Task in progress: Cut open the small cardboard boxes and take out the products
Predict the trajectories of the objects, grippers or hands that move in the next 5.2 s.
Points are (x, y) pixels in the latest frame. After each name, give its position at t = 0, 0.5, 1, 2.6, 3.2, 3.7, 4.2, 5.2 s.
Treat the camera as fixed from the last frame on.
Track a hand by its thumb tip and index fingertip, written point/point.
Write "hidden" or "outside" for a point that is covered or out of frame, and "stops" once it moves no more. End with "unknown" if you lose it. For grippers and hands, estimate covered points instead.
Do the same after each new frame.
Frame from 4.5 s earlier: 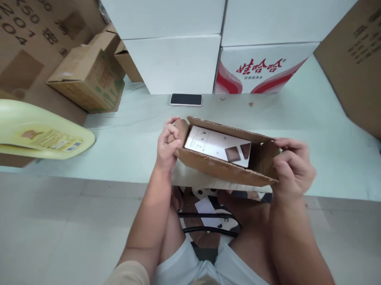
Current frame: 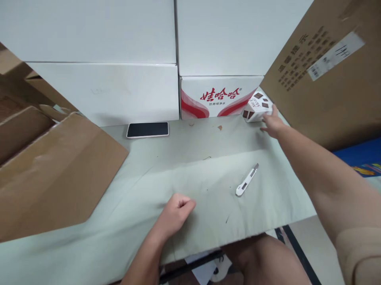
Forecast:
small plain cardboard box with notched flaps: (57, 178) (57, 178) (70, 177) (280, 106) (262, 96) stops
white product box with chocolate pictures: (258, 106) (250, 120) (250, 120) hidden hidden hidden hidden hidden
taped cardboard box with green print: (15, 119) (15, 119) (15, 119) (15, 119) (15, 119) (15, 119) (9, 129) (187, 183)
white utility knife: (247, 180) (247, 180) (247, 180) (247, 180) (247, 180) (247, 180) (249, 177) (252, 171)
left hand: (194, 203)/(180, 210) (176, 222)/(159, 235) (178, 225)/(159, 237) (201, 227)/(193, 222) (191, 230)/(177, 230) (139, 224)/(127, 245) (124, 218)/(128, 229) (79, 221)/(70, 177)
right hand: (261, 114)/(268, 106) (122, 165)/(101, 142) (5, 216)/(12, 218) (298, 123)/(306, 118) (233, 121)/(231, 119) (35, 159)/(34, 144) outside (232, 188)/(234, 185)

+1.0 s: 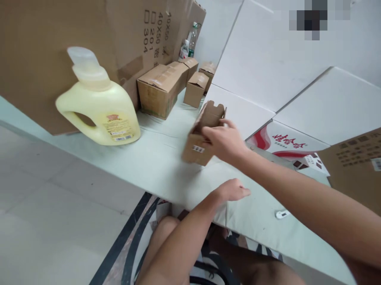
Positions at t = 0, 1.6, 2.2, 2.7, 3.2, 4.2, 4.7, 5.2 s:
small plain cardboard box with notched flaps: (204, 138) (335, 169) (323, 154) stops
taped cardboard box with green print: (158, 91) (158, 91) (158, 91) (158, 91) (159, 96) (246, 180) (252, 187) (265, 195)
white utility knife: (282, 215) (282, 215) (282, 215) (282, 215) (285, 211) (291, 204) (347, 224) (336, 232)
left hand: (246, 197)/(237, 194) (251, 210)/(251, 203) (254, 204)/(249, 197) (225, 182)/(223, 187) (216, 174)/(217, 181) (227, 159)/(226, 139) (253, 172)/(248, 165) (264, 185)/(255, 174)
right hand: (203, 140)/(205, 143) (349, 189)/(358, 190) (294, 159)/(290, 157) (189, 121)/(187, 113) (157, 91)/(158, 92) (277, 203)/(275, 203) (360, 220)/(347, 204) (363, 224)/(339, 212)

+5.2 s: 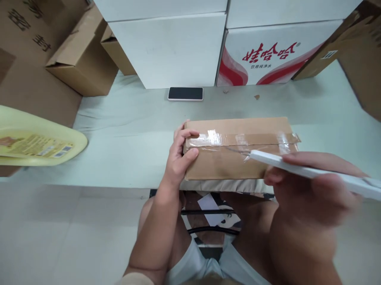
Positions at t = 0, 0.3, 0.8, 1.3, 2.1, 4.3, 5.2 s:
taped cardboard box with green print: (238, 148) (238, 148) (238, 149) (239, 148) (232, 151) (186, 132) (126, 105)
white utility knife: (310, 172) (298, 176) (291, 179) (332, 160) hidden (269, 140) (269, 140)
left hand: (198, 149)/(198, 136) (198, 150)/(198, 137) (198, 152)/(198, 138) (197, 150)/(197, 134) (196, 136)/(177, 133) (122, 137)/(122, 143) (161, 138)/(161, 162)
right hand: (310, 172)/(279, 159) (261, 166)/(250, 160) (246, 163)/(239, 161) (375, 164)/(339, 153) (298, 136)/(287, 138) unknown

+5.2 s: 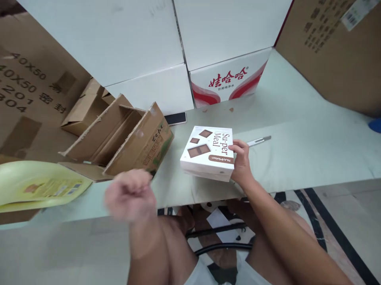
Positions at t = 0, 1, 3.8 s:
white Super Meal product box: (208, 152) (193, 91) (258, 76)
left hand: (139, 165)/(146, 183) (177, 122)/(171, 108) (206, 169)/(196, 173)
right hand: (218, 159)/(226, 147) (210, 124)/(212, 104) (244, 84)/(243, 79)

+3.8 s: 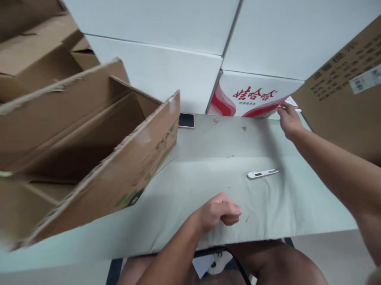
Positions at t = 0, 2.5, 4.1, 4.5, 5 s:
taped cardboard box with green print: (95, 154) (345, 128) (308, 95) (310, 90) (304, 102)
white Super Meal product box: (289, 105) (295, 101) hidden hidden hidden
left hand: (245, 214)/(219, 212) (257, 228)/(224, 223) (240, 190)/(214, 199) (239, 190)/(214, 198) (207, 211)/(188, 212)
right hand: (273, 108)/(271, 102) outside/(377, 155) (328, 93)/(325, 91) (312, 99)/(329, 79) (223, 102)/(213, 89)

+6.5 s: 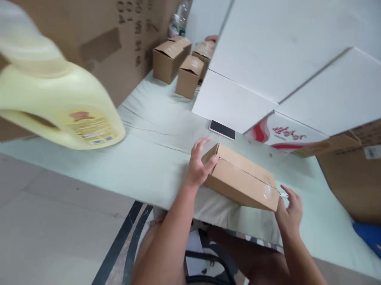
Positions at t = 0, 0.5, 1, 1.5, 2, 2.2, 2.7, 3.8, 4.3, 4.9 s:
small plain taped cardboard box: (241, 178) (224, 180) (230, 182) (240, 193) (238, 189) (237, 189) (235, 188) (231, 186) stops
white utility knife: (284, 196) (273, 189) outside (335, 243) (321, 236) (315, 232) (318, 231) (320, 235) stops
left hand: (216, 155)/(211, 141) (248, 177)/(241, 160) (257, 189)/(245, 170) (261, 199)/(253, 179) (256, 195)/(252, 178) (255, 195)/(251, 178) (257, 194)/(247, 172) stops
right hand: (275, 194)/(275, 184) (278, 200)/(280, 192) outside (314, 220)/(299, 216) (298, 215)/(293, 212) (295, 212)/(289, 211) (300, 211)/(292, 210) (305, 216)/(300, 214) stops

